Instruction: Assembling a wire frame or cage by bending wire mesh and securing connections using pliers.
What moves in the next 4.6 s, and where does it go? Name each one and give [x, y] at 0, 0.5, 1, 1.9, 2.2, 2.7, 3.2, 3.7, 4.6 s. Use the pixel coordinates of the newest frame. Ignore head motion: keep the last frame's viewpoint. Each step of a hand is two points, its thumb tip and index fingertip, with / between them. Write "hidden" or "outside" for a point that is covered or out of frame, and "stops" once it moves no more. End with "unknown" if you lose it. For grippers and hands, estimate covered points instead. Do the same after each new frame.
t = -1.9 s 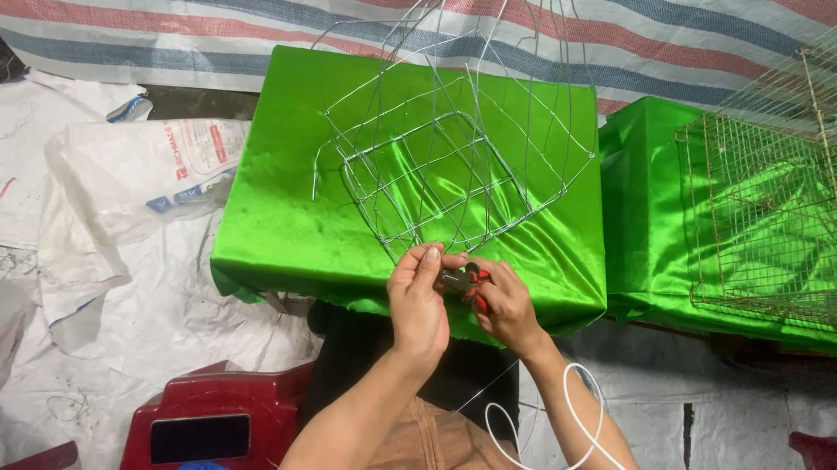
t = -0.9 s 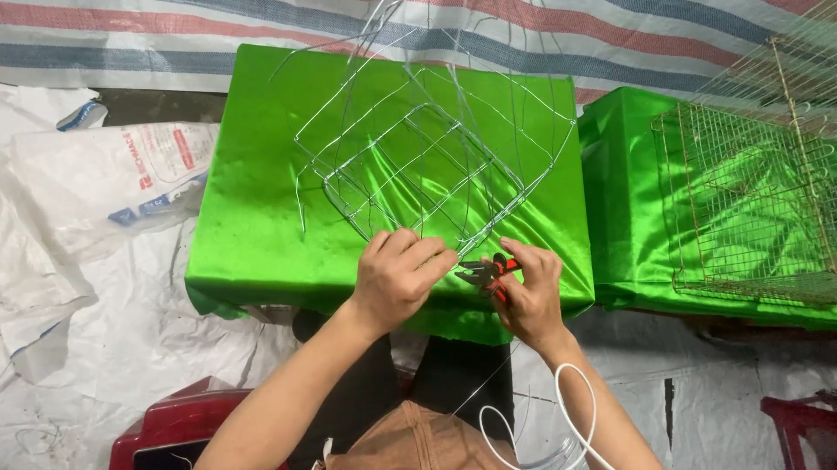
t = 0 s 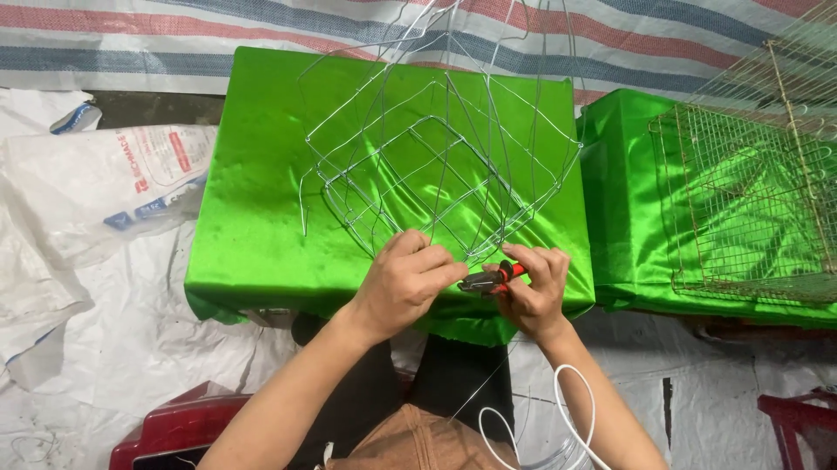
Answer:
red-handled pliers: [500, 278] [532, 308] [525, 287] [532, 296] [541, 296] [552, 310] [508, 307] [509, 294] [504, 298]
left hand: [456, 268]/[465, 272] [460, 282]/[461, 276] [466, 290]/[456, 279] [479, 300]/[471, 284] [486, 293]/[478, 276] [469, 274]/[473, 266] [475, 291]/[485, 277] [462, 296]/[466, 291] [463, 321]/[470, 304]
right hand: [489, 277]/[498, 274] [539, 304]/[546, 313] [546, 291]/[551, 288] [562, 294]/[568, 301] [566, 294]/[559, 300] [555, 312]/[557, 316] [505, 308]/[509, 314] [520, 277]/[521, 297] [502, 285]/[510, 276]

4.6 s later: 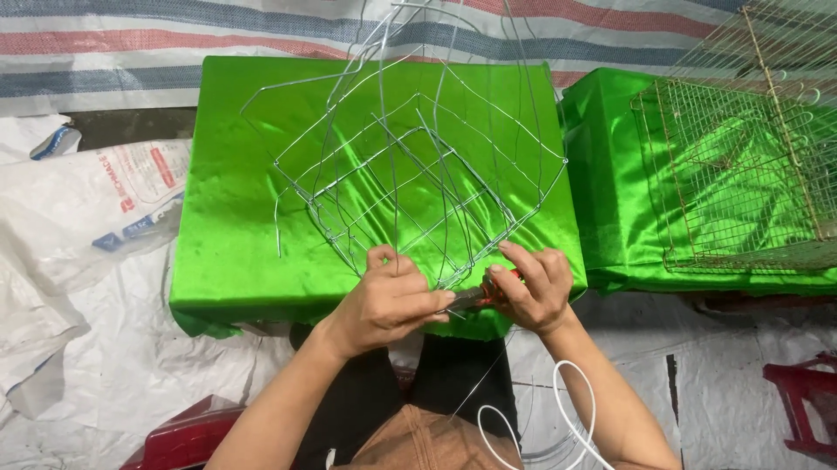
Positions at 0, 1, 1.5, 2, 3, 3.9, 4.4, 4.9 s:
red-handled pliers: [488, 292] [489, 292] [512, 299] [516, 283] [559, 216] [559, 216] [559, 216] [551, 219]
partly built silver wire cage frame: [413, 176] [419, 164] [450, 145] [455, 133] [455, 129] [464, 124] [466, 127] [459, 130]
left hand: [445, 320]/[452, 302] [430, 257]/[400, 256] [462, 257]/[444, 229] [481, 226]/[479, 202] [480, 227]/[480, 190] [480, 222]/[476, 180] [478, 230]/[471, 203] [480, 225]/[497, 224]
right hand: [486, 280]/[492, 270] [486, 297]/[495, 300] [493, 326]/[498, 296] [504, 294]/[511, 287] [505, 242]/[512, 229] [511, 229]/[505, 224] [526, 234]/[508, 225] [545, 235]/[542, 229]

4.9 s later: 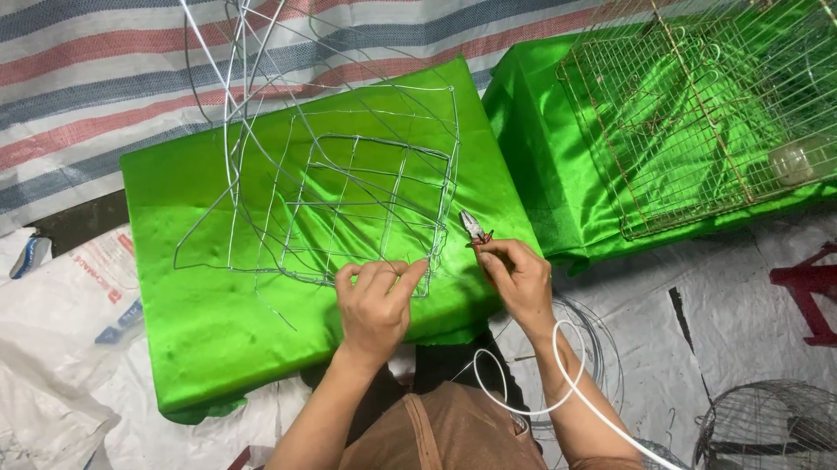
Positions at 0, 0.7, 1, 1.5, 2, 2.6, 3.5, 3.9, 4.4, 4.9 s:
red-handled pliers: [481, 242] [509, 262] [473, 310] [464, 280] [467, 280] [467, 279] [517, 284] [514, 299] [503, 292] [507, 293]
left hand: [408, 274]/[425, 268] [413, 269]/[424, 267] [411, 268]/[422, 263] [410, 272]/[424, 269] [410, 274]/[424, 271] [414, 277]/[428, 271] [438, 280]/[432, 275] [443, 278]/[432, 279] stops
right hand: [482, 254]/[480, 248] [515, 276]/[512, 283] [469, 327]/[462, 310] [455, 284]/[462, 286] [453, 283]/[464, 288] [457, 284]/[466, 284] [531, 308]/[522, 293] [534, 338]/[510, 322] [526, 337]/[514, 328] [529, 331]/[521, 324]

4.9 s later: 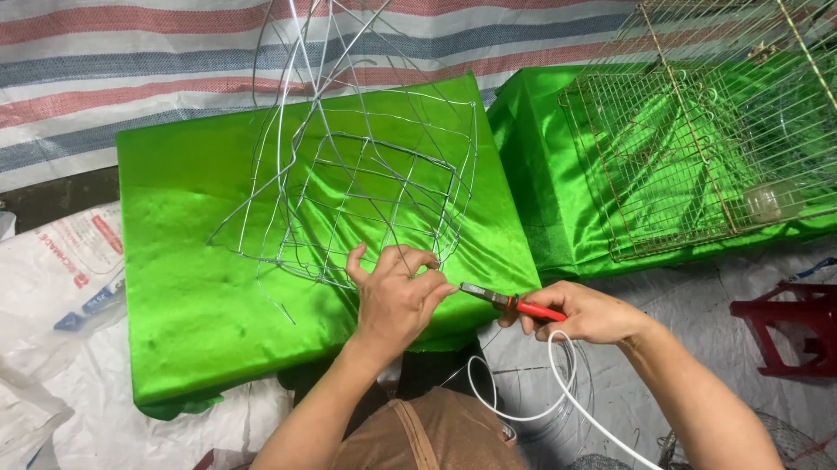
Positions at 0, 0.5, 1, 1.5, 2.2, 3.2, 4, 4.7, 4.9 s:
red-handled pliers: [514, 305] [513, 296] [510, 292] [480, 287] [455, 263] [449, 257] [452, 260] [494, 297] [508, 266]
partly built silver wire cage frame: [369, 188] [367, 191] [365, 194] [363, 193] [355, 194] [352, 193] [354, 193] [361, 193] [359, 200]
left hand: [455, 285]/[439, 290] [452, 280]/[434, 284] [439, 282]/[440, 284] [425, 295]/[429, 301] [413, 278]/[417, 287] [402, 283]/[405, 290] [406, 282]/[409, 290] [423, 283]/[433, 269] [399, 304]/[421, 281]
right hand: [531, 343]/[523, 337] [558, 331]/[550, 326] [512, 305]/[513, 297] [482, 283]/[489, 279] [454, 261]/[462, 256] [464, 239]/[470, 241] [466, 242]/[460, 229] [491, 297]/[499, 303] [500, 286]/[509, 275]

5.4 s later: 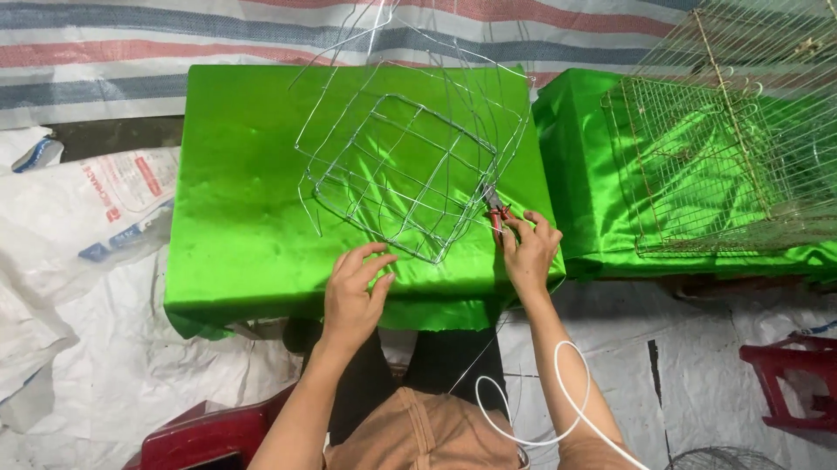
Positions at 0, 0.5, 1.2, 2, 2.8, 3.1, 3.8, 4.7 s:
partly built silver wire cage frame: [405, 159] [416, 155] stops
left hand: [389, 275]/[395, 259] [453, 219]/[435, 168] [424, 232]/[400, 197] [443, 206]/[430, 171] [404, 188]/[409, 168] [447, 215]/[456, 195] [458, 216]/[466, 188] [457, 213]/[456, 200]
right hand: [507, 234]/[509, 226] [468, 230]/[468, 205] [472, 230]/[469, 210] [481, 217]/[464, 207] [483, 214]/[466, 209] [484, 212]/[466, 207] [480, 213]/[465, 209] [477, 215]/[454, 214]

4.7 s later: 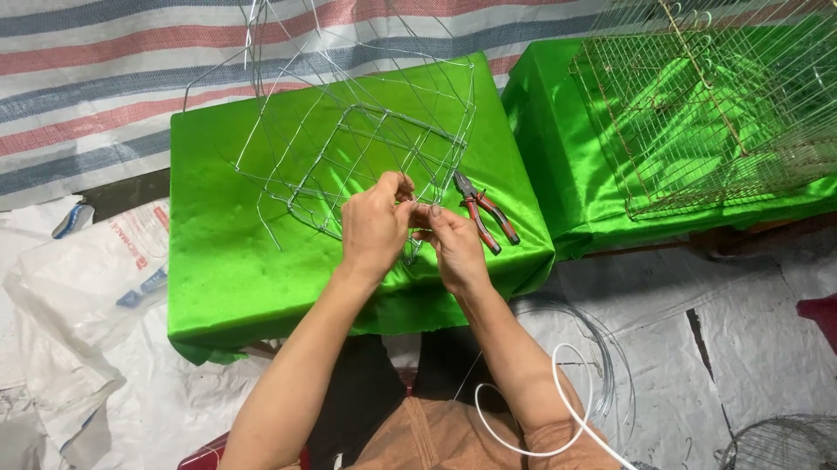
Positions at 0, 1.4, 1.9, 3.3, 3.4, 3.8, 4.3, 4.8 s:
partly built silver wire cage frame: [369, 157] [349, 166] [343, 168] [342, 167] [339, 166] [298, 178] [340, 165] [351, 162]
left hand: [414, 205]/[409, 193] [384, 234]/[372, 226] [244, 199]/[198, 179] [288, 199]/[316, 205] [272, 197]/[303, 199] [223, 195]/[247, 131] [286, 88]/[312, 95] [323, 83]/[326, 94]
right hand: [430, 203]/[411, 207] [434, 203]/[409, 203] [437, 202]/[413, 202] [227, 128]/[230, 116] [243, 118]/[243, 128] [295, 156]/[292, 154] outside outside

